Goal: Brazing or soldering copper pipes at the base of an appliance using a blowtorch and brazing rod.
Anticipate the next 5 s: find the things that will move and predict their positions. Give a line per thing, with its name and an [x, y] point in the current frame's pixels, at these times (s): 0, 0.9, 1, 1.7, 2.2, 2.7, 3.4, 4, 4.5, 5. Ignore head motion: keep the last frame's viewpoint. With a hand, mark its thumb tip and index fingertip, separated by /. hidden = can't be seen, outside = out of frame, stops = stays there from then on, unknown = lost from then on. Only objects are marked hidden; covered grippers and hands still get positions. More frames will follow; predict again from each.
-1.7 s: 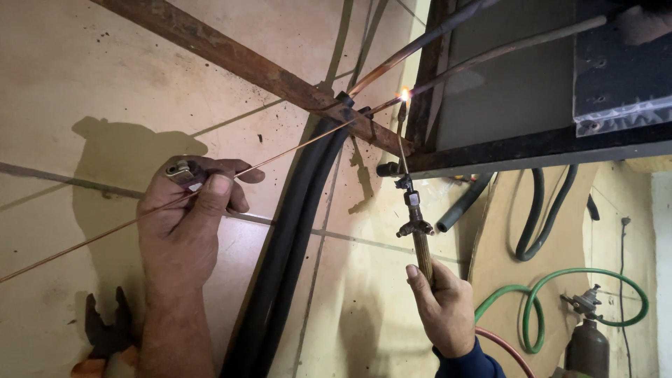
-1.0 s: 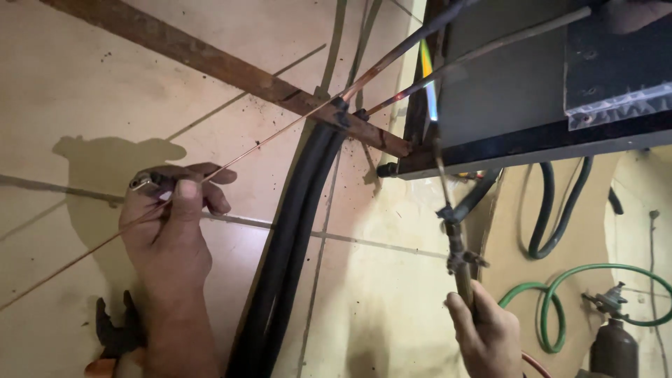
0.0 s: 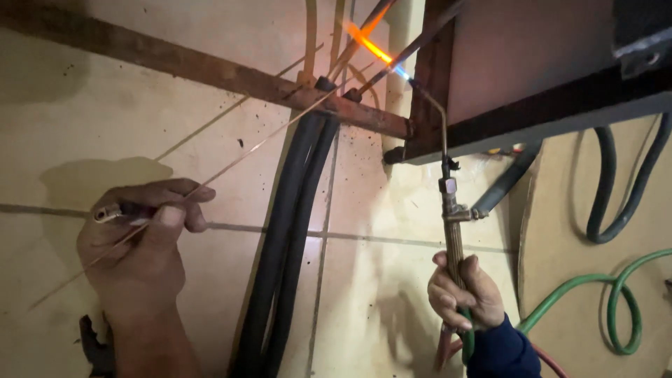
brass gas torch with hoses: [452, 213] [436, 212] [436, 212] [433, 210] [438, 207] [438, 209] [437, 208] [430, 209] [432, 210] [435, 208]
thin copper brazing rod: [194, 191] [205, 192] [205, 191] [215, 186] [195, 196] [179, 202] [195, 195] stops
small lighter with metal top: [118, 212] [124, 212] [124, 212] [123, 213] [112, 214] [106, 222] [96, 226] [102, 218] [95, 220] [91, 220]
left hand: [179, 215]/[168, 205] [176, 218]/[164, 209] [180, 220]/[163, 211] [181, 218]/[159, 215] [174, 217]/[154, 208] [168, 220]/[150, 212] [159, 231]/[142, 215] [169, 218]/[146, 208] stops
right hand: [474, 257]/[440, 257] [457, 253]/[428, 255] [457, 254]/[427, 256] [454, 251]/[424, 253] [461, 248]/[428, 250] [462, 248]/[425, 250] [458, 248]/[425, 250] stops

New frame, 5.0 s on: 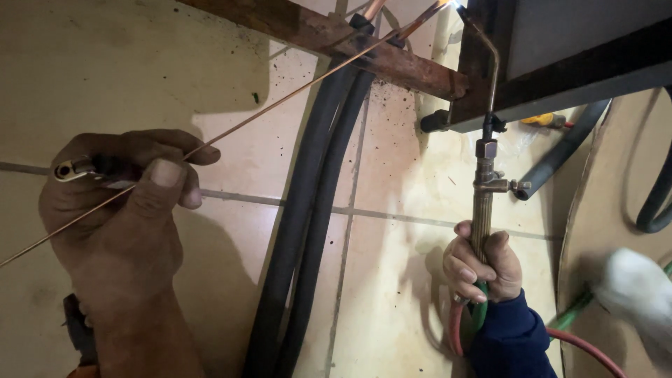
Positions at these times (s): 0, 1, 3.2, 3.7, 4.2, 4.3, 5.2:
brass gas torch with hoses: [484, 183] [488, 180] [493, 164] [473, 171] [457, 177] [458, 176] [460, 182]
thin copper brazing rod: [210, 143] [216, 134] [193, 12] [225, 58] [237, 59] [237, 61] [227, 77]
small lighter with metal top: [88, 168] [90, 162] outside [36, 79] [50, 85] [52, 88] [52, 101]
left hand: [173, 172]/[153, 164] [179, 171]/[154, 159] [128, 57]/[117, 41] [130, 96]/[137, 106] [143, 106]/[157, 102] [141, 105]/[150, 105] [143, 125]/[151, 116]
right hand: [504, 231]/[464, 229] [509, 230]/[467, 227] [501, 224]/[457, 215] unknown

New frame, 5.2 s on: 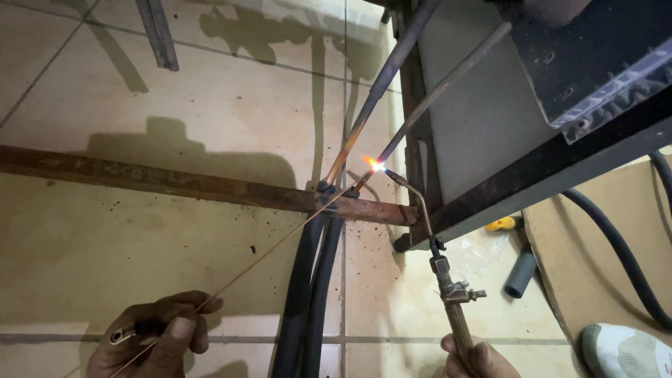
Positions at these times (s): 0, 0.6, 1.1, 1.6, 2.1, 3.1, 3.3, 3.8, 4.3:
brass gas torch with hoses: [448, 292] [450, 292] [452, 291] [452, 290] [452, 290] [457, 285] [456, 284] [460, 284] [493, 291]
small lighter with metal top: [133, 332] [143, 328] [148, 322] [155, 319] [155, 319] [154, 322] [153, 321] [156, 321] [132, 335]
left hand: [183, 330]/[187, 321] [192, 325]/[194, 319] [195, 318]/[194, 313] [202, 319]/[202, 309] [200, 320]/[200, 310] [200, 318]/[199, 313] [200, 320]/[203, 311] [203, 321]/[200, 312] [181, 326]/[184, 312]
right hand: [484, 343]/[445, 343] [487, 341]/[447, 344] [489, 340]/[448, 341] [486, 338]/[447, 340] [487, 338]/[449, 340] [490, 332]/[454, 340] [490, 333]/[453, 339] [493, 331]/[456, 338] [513, 345]/[475, 335]

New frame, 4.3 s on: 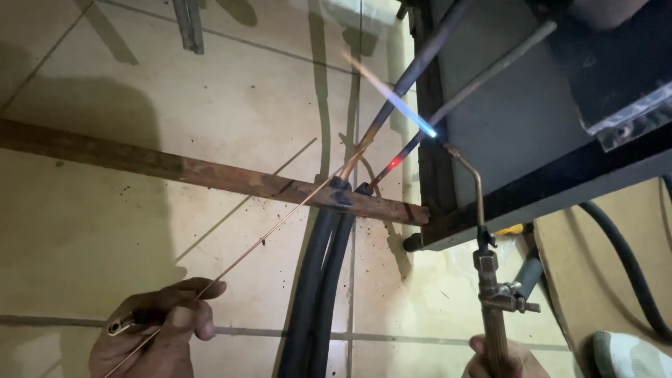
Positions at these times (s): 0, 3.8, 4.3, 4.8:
brass gas torch with hoses: [489, 297] hidden hidden outside
small lighter with metal top: [130, 322] hidden hidden outside

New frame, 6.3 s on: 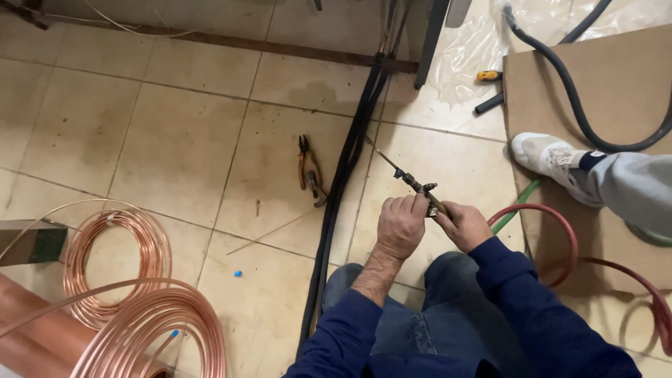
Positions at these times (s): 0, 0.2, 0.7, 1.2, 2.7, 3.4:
brass gas torch with hoses: [418, 187] [420, 189] [426, 194] [427, 196] [425, 174] [409, 181]
small lighter with metal top: [430, 211] [427, 208] [354, 150] [365, 151] hidden hidden
left hand: [424, 199]/[423, 195] [426, 202]/[420, 190] [361, 146]/[363, 153] [360, 142]/[372, 155] [475, 239]/[463, 232] [457, 245]/[455, 244]
right hand: [434, 215]/[442, 217] [433, 214]/[440, 214] [434, 216]/[442, 219] [434, 217]/[443, 221] [432, 203]/[446, 204] [419, 214]/[433, 216]

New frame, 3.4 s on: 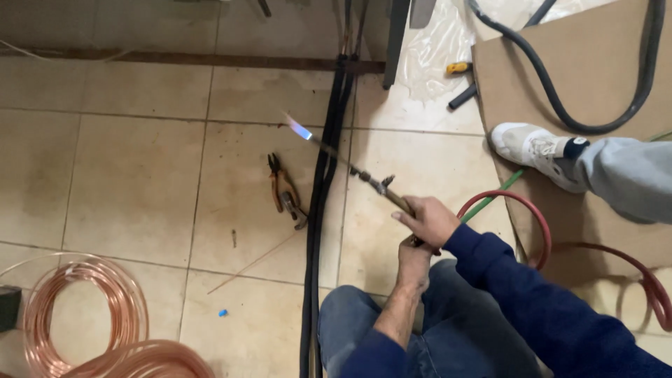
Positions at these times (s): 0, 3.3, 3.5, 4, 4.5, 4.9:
brass gas torch with hoses: [381, 188] [392, 110] [385, 108] [386, 93] [388, 89] [386, 88]
thin copper brazing rod: [254, 261] [254, 261] [254, 261] [252, 265] [261, 271] [270, 259]
small lighter with metal top: hidden [382, 244] [297, 268] hidden hidden hidden
left hand: [438, 245]/[436, 245] [420, 245]/[405, 255] [312, 258]/[304, 279] [276, 262]/[268, 257] [270, 270]/[267, 267] [263, 262]/[264, 267]
right hand: [395, 222]/[410, 222] [389, 140]/[389, 144] [381, 137]/[380, 141] [381, 124]/[379, 127] [380, 119]/[378, 122] [380, 117]/[376, 122]

